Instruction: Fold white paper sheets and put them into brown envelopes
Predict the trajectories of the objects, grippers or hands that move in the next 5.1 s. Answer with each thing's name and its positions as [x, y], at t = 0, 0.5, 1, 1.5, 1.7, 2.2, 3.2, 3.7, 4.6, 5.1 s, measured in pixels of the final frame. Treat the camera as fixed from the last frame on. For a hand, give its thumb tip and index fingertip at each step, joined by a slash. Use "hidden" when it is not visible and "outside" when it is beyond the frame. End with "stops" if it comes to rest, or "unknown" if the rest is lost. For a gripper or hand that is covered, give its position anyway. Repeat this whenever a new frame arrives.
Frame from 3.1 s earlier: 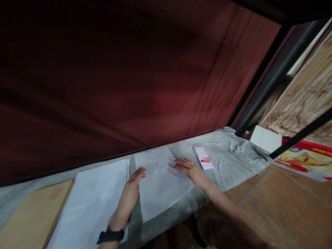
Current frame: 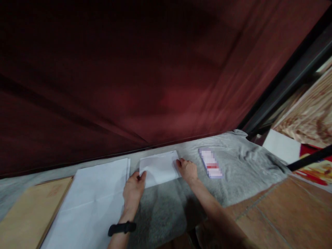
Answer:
left hand: [144, 173]/[143, 180] [145, 174]/[144, 182] [145, 174]/[144, 180] [145, 174]/[143, 178] [144, 174]/[142, 177] [144, 175]/[142, 177] [144, 175]/[140, 172] [167, 182]/[164, 170] [153, 184]/[147, 173] [152, 184]/[150, 174]
right hand: [179, 162]/[181, 164] [181, 163]/[182, 167] [182, 165]/[183, 166] [182, 164]/[183, 163] [182, 165]/[183, 163] [181, 164]/[181, 162] [165, 176]/[166, 165] [166, 176]/[166, 165] [179, 168]/[178, 160] [181, 167]/[180, 169]

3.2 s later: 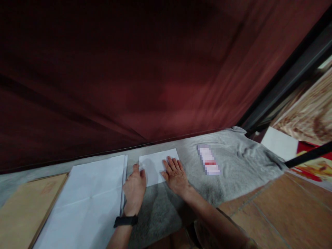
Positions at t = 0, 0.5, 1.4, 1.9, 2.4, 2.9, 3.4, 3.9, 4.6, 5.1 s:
white paper sheet: [159, 167] [158, 166] [159, 166] [160, 166] [162, 171] [163, 178] stops
left hand: [141, 171]/[138, 168] [164, 178]/[162, 167] [150, 180]/[145, 170] [149, 181]/[148, 170] [145, 180]/[146, 169] [151, 186]/[152, 171] [160, 196]/[160, 179] [156, 198]/[150, 182] [170, 206]/[168, 187] [168, 207]/[169, 189]
right hand: [163, 172]/[164, 161] [164, 172]/[164, 161] [177, 165]/[176, 156] [179, 163]/[178, 165] [180, 166]/[179, 166] [173, 179]/[171, 168] [161, 196]/[163, 177] [178, 185]/[180, 171] [171, 193]/[170, 178] [173, 188]/[173, 174]

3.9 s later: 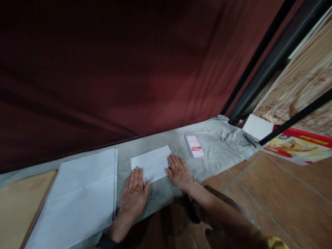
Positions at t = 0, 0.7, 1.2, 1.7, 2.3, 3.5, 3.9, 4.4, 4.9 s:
left hand: [147, 183]/[141, 170] [160, 188]/[157, 172] [159, 190]/[159, 174] [158, 187]/[158, 175] [161, 187]/[160, 175] [151, 189]/[150, 176] [136, 191]/[147, 179] [125, 185]/[137, 174] [151, 193]/[155, 175]
right hand: [167, 170]/[169, 158] [161, 177]/[159, 165] [162, 173]/[162, 161] [159, 180]/[156, 166] [165, 172]/[161, 162] [172, 163]/[171, 153] [165, 155]/[161, 147] [167, 159]/[164, 159] unknown

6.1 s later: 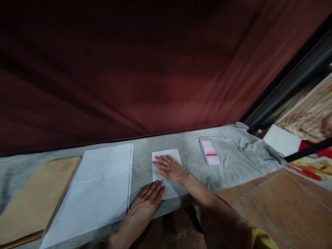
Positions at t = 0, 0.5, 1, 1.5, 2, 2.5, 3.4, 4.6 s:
white paper sheet: [168, 174] [169, 173] [167, 172] [168, 167] [167, 165] [167, 163] [166, 163] [166, 160]
left hand: [149, 202]/[166, 190] [151, 201]/[165, 189] [158, 197]/[165, 190] [156, 180]/[157, 180] [153, 173]/[154, 173] [164, 182]/[167, 174] [171, 182]/[168, 167] [168, 170]/[167, 161]
right hand: [158, 172]/[153, 164] [170, 159]/[170, 149] [172, 186]/[166, 178] [182, 176]/[178, 175] [180, 169]/[181, 172] [180, 168]/[181, 172] [179, 163]/[182, 166] [175, 165]/[172, 161]

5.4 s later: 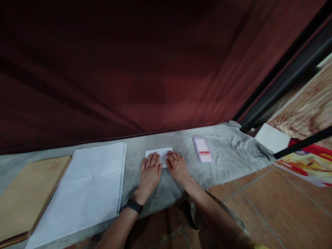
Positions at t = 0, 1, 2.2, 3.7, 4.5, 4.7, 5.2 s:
white paper sheet: [159, 158] [159, 158] [159, 158] [157, 153] [159, 163] stops
left hand: [161, 165]/[161, 155] [155, 166]/[148, 156] [153, 173]/[158, 162] [153, 160]/[156, 162] [150, 165]/[145, 167] [152, 168]/[146, 169] [151, 169]/[146, 170]
right hand: [168, 161]/[165, 156] [170, 160]/[171, 150] [171, 158]/[172, 149] [170, 150]/[169, 150] [174, 155]/[171, 151] [157, 168]/[155, 157] [162, 171]/[163, 159]

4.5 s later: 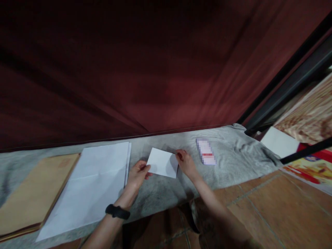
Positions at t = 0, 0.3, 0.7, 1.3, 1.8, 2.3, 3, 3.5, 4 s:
white paper sheet: [162, 163] [163, 164] [162, 166] [163, 161] [169, 155] [164, 161] [163, 167] stops
left hand: [154, 165]/[149, 167] [155, 168]/[150, 169] [154, 169]/[149, 169] [153, 164]/[148, 165] [158, 164]/[156, 161] [154, 167]/[151, 161] [150, 166]/[151, 158] [167, 183]/[162, 167] [159, 182]/[156, 168]
right hand: [177, 156]/[174, 152] [160, 168]/[158, 157] [165, 172]/[166, 160] [166, 175]/[165, 158] [175, 157]/[172, 156] [175, 159]/[175, 160] [161, 174]/[160, 163] [163, 172]/[162, 161] [175, 167]/[175, 157]

